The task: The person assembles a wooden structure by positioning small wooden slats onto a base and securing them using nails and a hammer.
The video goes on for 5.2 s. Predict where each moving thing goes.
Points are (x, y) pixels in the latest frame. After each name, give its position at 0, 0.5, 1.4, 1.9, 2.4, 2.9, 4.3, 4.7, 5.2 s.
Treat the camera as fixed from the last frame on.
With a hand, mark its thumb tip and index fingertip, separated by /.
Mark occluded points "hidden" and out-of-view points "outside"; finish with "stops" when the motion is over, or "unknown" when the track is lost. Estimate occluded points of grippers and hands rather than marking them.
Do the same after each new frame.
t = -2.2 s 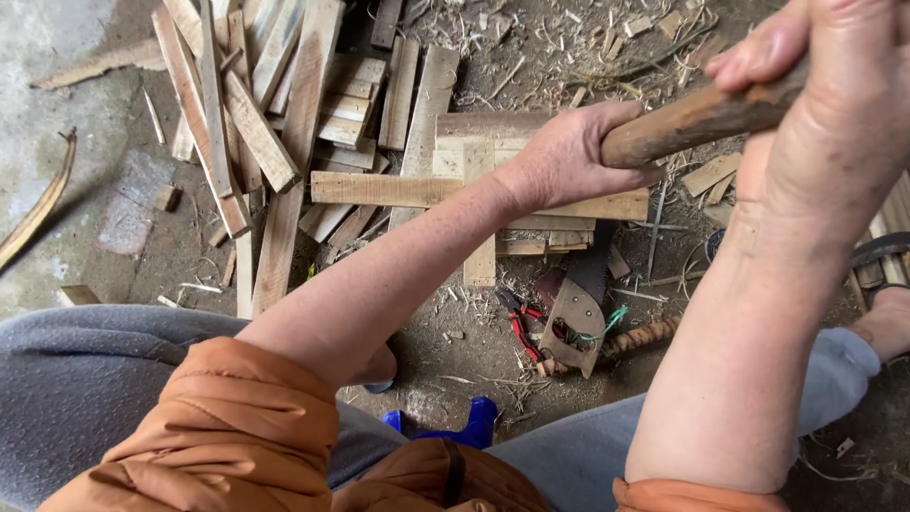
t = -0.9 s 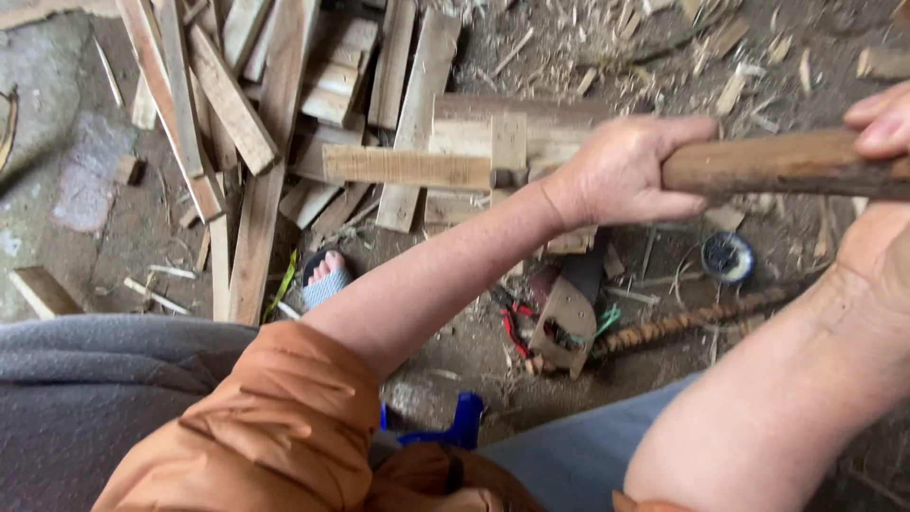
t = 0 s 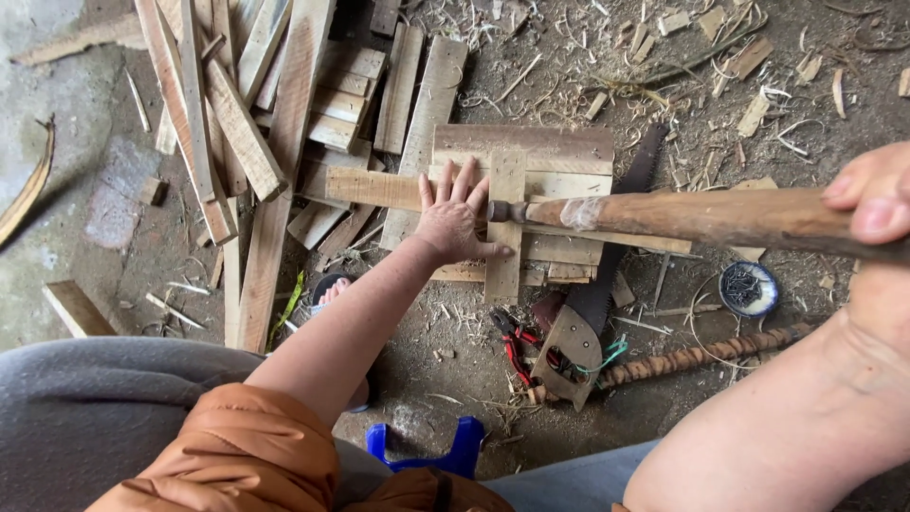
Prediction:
claw hammer with wooden handle: (617, 214) (567, 226) (490, 378) (493, 365) (487, 376) (503, 393) (565, 405) (550, 374) (548, 345)
left hand: (515, 255)/(490, 172) (522, 257)/(500, 173) (526, 160)/(537, 148) (563, 186)/(557, 199) (578, 186)/(571, 196) (589, 210)/(592, 206) (631, 259)/(658, 228) (589, 271)/(614, 232) (463, 246)/(486, 231)

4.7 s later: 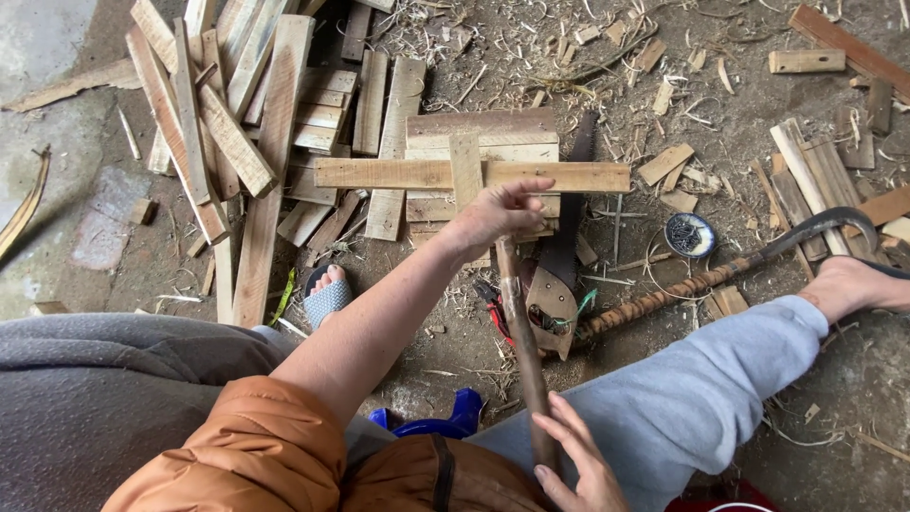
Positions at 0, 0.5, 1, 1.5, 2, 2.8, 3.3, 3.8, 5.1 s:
claw hammer with wooden handle: (519, 320) (516, 305) (512, 297) (597, 292) (554, 337) (560, 349) (561, 350) (564, 343) (552, 208)
long wooden slat: (473, 175) (473, 175) (473, 175) (473, 175) (473, 175) (473, 175) (471, 157) stops
short wooden slat: (469, 199) (469, 199) (463, 192) (476, 186) (477, 187) (437, 186) (433, 181) stops
left hand: (535, 220)/(550, 186) (432, 232)/(451, 218) (437, 250)/(456, 239) (458, 247)/(475, 233) (456, 233)/(472, 209) (434, 214)/(453, 202) (434, 198)/(455, 190) (478, 176)/(507, 164) (474, 216)/(477, 194)
right hand: (538, 467)/(536, 419) (509, 357)/(514, 329) (488, 288)/(490, 279) (575, 303)/(575, 283) (534, 345)/(531, 327) (542, 344)/(539, 331) (544, 344)/(541, 331) (546, 341)/(543, 327) (531, 225)/(544, 209)

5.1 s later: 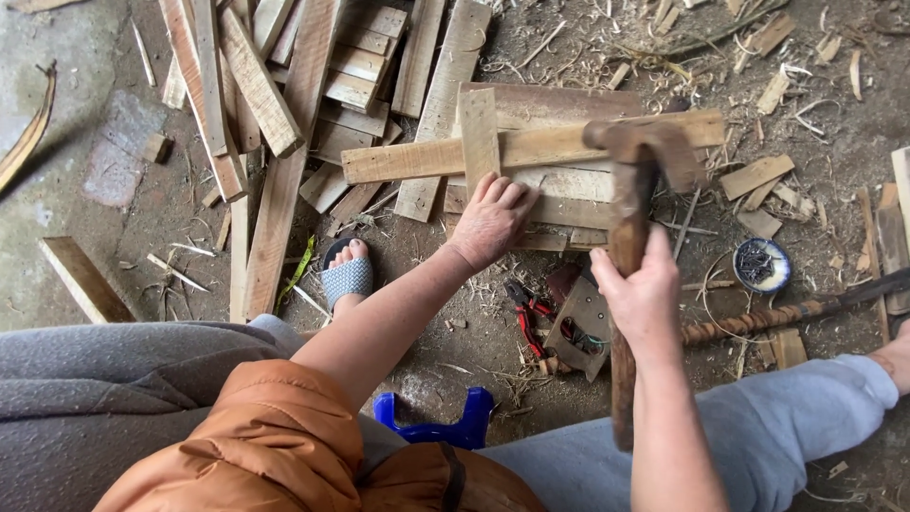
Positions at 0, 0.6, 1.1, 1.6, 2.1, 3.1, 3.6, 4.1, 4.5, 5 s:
claw hammer with wooden handle: (628, 242) (590, 241) (592, 244) (592, 242) (588, 243) (588, 239) (584, 243) (591, 242) stops
right hand: (599, 256)/(619, 240) (569, 263)/(591, 242) (573, 266)/(593, 243) (571, 262)/(595, 238) (568, 265)/(592, 242) (568, 259)/(592, 235) (565, 263)/(588, 243) (569, 263)/(593, 244) (580, 262)/(600, 245) (577, 263)/(592, 250)

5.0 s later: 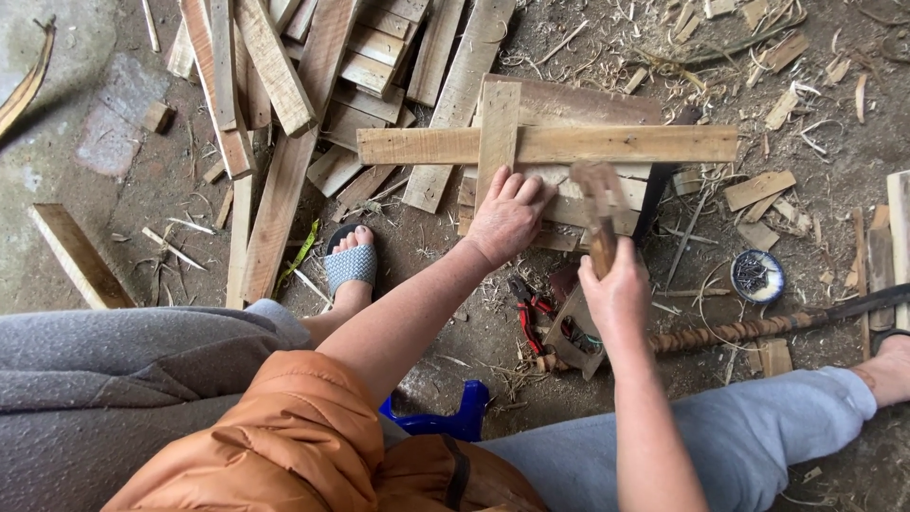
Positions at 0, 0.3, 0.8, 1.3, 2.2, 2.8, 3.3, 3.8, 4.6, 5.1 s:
claw hammer with wooden handle: (603, 247) (607, 246) (618, 301) (614, 334) (609, 327) (599, 300) (605, 293) (601, 290) (590, 282) (589, 280)
short wooden slat: (498, 155) (498, 155) (498, 155) (491, 169) (496, 176) stops
left hand: (539, 218)/(553, 191) (537, 220)/(552, 192) (536, 218)/(547, 190) (536, 196)/(532, 192) (540, 198)/(536, 196) (537, 201)/(542, 198) (546, 204)/(547, 204) (549, 203)/(548, 200) (544, 200)/(539, 201) (527, 228)/(543, 207)
right hand: (584, 265)/(600, 253) (580, 266)/(603, 252) (589, 292)/(597, 278) (591, 315)/(596, 302) (585, 313)/(597, 301) (574, 297)/(591, 293) (580, 288)/(598, 283) (574, 290)/(597, 284) (564, 288)/(595, 273) (561, 284)/(595, 268)

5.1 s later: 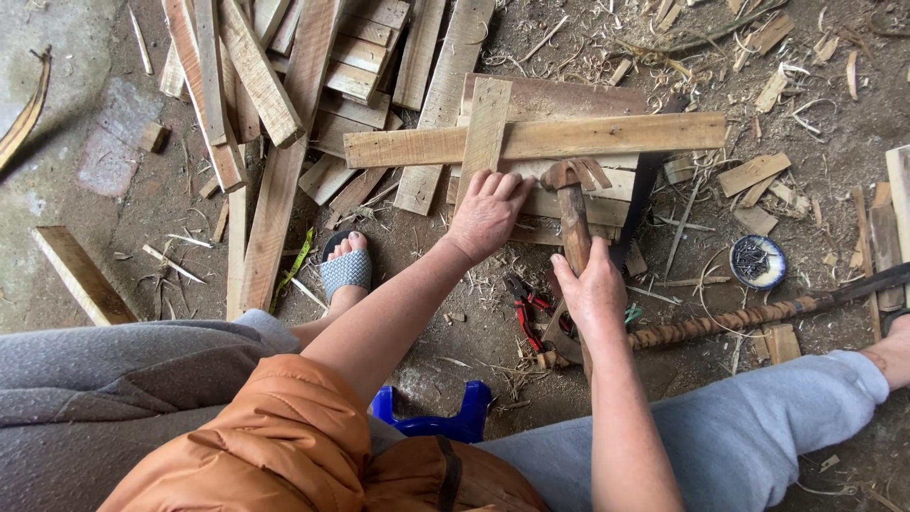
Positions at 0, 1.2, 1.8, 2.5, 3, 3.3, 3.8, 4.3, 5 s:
claw hammer with wooden handle: (577, 253) (571, 252) (572, 252) (569, 250) (576, 247) (584, 244) stops

